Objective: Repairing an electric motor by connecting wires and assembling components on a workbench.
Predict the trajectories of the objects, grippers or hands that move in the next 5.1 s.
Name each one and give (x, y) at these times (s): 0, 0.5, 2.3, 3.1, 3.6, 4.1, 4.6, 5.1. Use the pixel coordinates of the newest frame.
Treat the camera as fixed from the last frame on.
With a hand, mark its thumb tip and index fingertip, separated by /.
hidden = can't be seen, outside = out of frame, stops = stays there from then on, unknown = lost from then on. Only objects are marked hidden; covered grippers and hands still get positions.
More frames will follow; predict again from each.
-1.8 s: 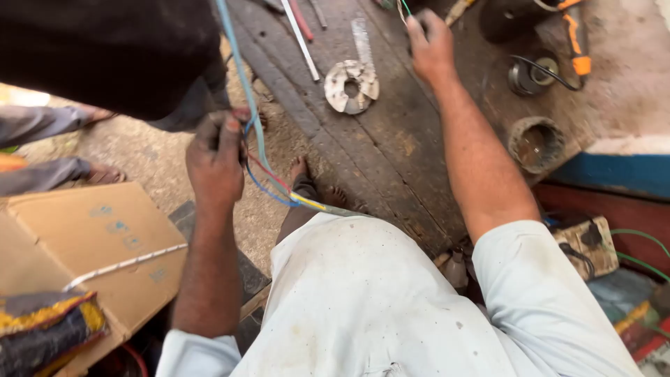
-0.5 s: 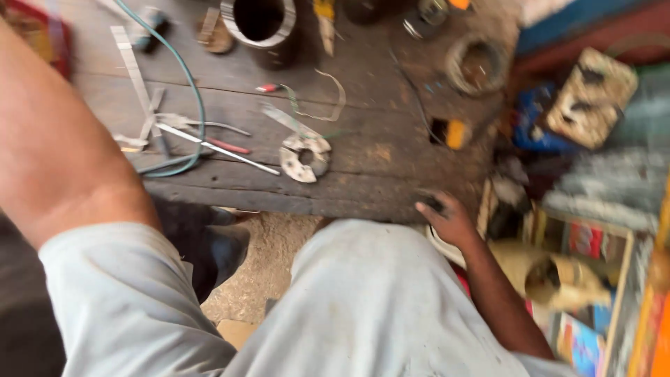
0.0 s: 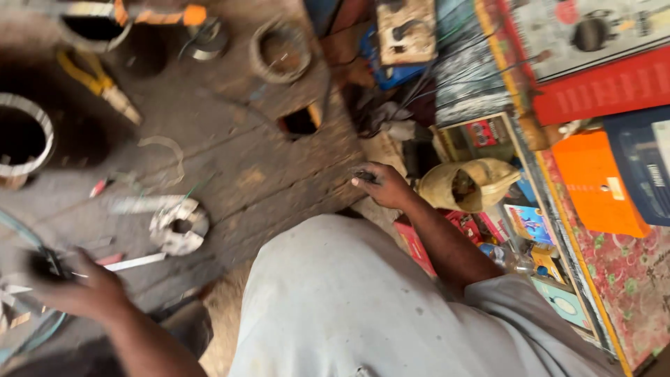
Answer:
black test leads with white plug: hidden hidden hidden (321, 134) (322, 176) (348, 154) (387, 100) (374, 88)
left hand: (72, 256)/(38, 260) (280, 207)/(270, 191) (294, 173)/(298, 170) (272, 187)/(289, 170) (145, 190)/(153, 182) (203, 162)/(212, 154) (333, 112)/(339, 115) (339, 96)/(341, 105)
right hand: (352, 183)/(352, 172) (406, 154)/(408, 137) outside (349, 227)/(337, 209) (429, 180)/(428, 171) (473, 119)/(483, 114) (449, 10)/outside (439, 13)/(441, 4)

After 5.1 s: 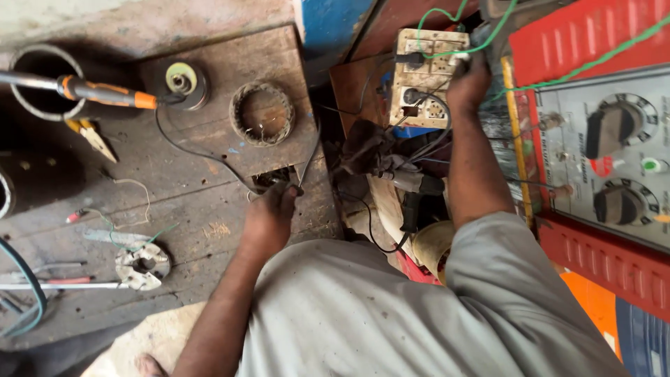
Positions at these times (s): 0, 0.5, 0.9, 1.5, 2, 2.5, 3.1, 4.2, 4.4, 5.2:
black test leads with white plug: (351, 157) (341, 150) (347, 148) (349, 146) (353, 143) (350, 146) (343, 145) (289, 197) (284, 204) (266, 216)
left hand: (289, 188)/(295, 191) (282, 176)/(278, 179) (290, 176)/(291, 193) (291, 172)/(293, 189) (290, 169)/(294, 188) (287, 167)/(294, 187) (282, 171)/(289, 191) (297, 209)/(295, 208) (288, 214)/(287, 198) (241, 192)/(247, 188)
right hand: (463, 62)/(467, 53) (455, 61)/(459, 53) (447, 54)/(454, 42) (443, 57)/(449, 40) (456, 57)/(476, 27) (449, 48)/(470, 23) (454, 46)/(461, 30) (275, 209)/(280, 206) (280, 205)/(282, 202) (279, 197)/(283, 193)

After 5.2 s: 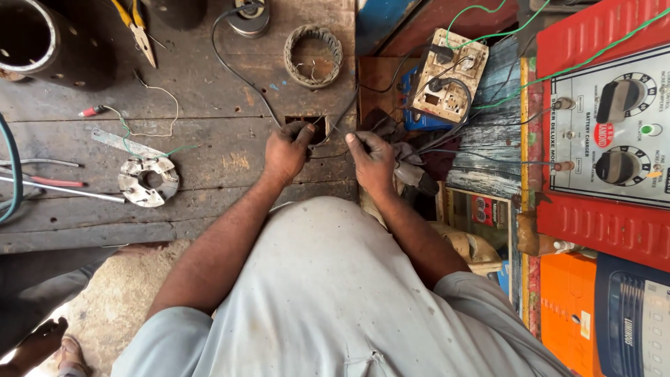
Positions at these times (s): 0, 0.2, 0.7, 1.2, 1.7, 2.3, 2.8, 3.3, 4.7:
black test leads with white plug: (327, 155) (329, 142) (332, 141) (327, 149) (328, 150) (327, 153) (327, 151) (330, 149) (352, 128)
left hand: (312, 126)/(312, 127) (314, 129)/(311, 127) (309, 122)/(306, 120) (305, 117)/(303, 117) (307, 116)/(305, 116) (308, 118)/(306, 116) (308, 116)/(306, 115) (307, 116)/(305, 115) (309, 111)/(311, 118)
right hand: (349, 136)/(349, 137) (351, 134)/(351, 135) (346, 131)/(348, 135) (345, 127)/(344, 130) (345, 125)/(345, 130) (343, 125)/(342, 130) (341, 123)/(340, 128) (347, 123)/(344, 127) (396, 116)/(390, 121)

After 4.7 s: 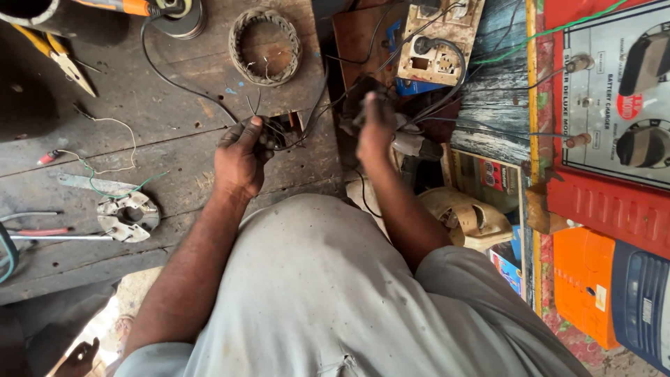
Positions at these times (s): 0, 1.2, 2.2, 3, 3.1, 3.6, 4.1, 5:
black test leads with white plug: (309, 128) (310, 124) (293, 158) (291, 161) (290, 161) (291, 160) (293, 168) (296, 168)
left hand: (255, 119)/(261, 125) (258, 119)/(265, 122) (266, 125)/(269, 130) (253, 123)/(254, 123) (254, 122)/(255, 122) (253, 119)/(255, 119) (255, 108)/(252, 111) (260, 97)/(252, 105)
right hand: (367, 97)/(362, 102) (400, 91)/(389, 96) (304, 123)/(302, 118) (301, 118)/(299, 113) (301, 118)/(299, 113) (300, 118)/(298, 113) (301, 115)/(298, 110) (300, 111)/(301, 105)

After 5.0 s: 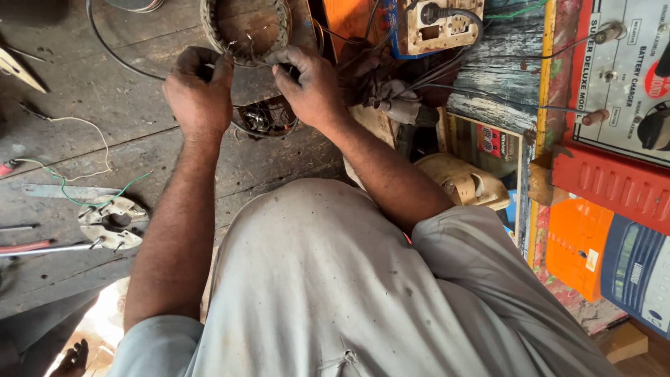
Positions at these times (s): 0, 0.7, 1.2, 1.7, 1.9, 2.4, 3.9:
black test leads with white plug: (278, 135) (285, 134) (286, 133) (287, 132) (288, 132) (289, 131) (292, 126)
left hand: (226, 56)/(218, 67) (219, 54)/(213, 64) (218, 53)/(211, 65) (215, 52)/(208, 62) (214, 51)/(206, 63) stops
right hand: (274, 69)/(274, 61) (285, 61)/(280, 55) (283, 60)/(279, 53) (290, 58)/(284, 51) (296, 54)/(291, 49) (295, 51)/(291, 46) (323, 50)/(318, 43)

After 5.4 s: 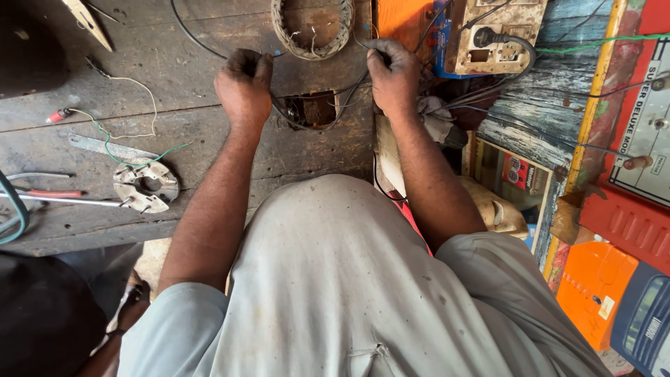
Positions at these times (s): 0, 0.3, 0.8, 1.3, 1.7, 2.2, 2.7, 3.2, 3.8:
right hand: (371, 53)/(368, 43) (376, 48)/(372, 42) (375, 43)/(372, 37) (374, 44)/(370, 38) (351, 47)/(348, 42) (350, 45)/(349, 38) (346, 44)/(346, 35) (334, 46)/(334, 41) (314, 52)/(315, 43)

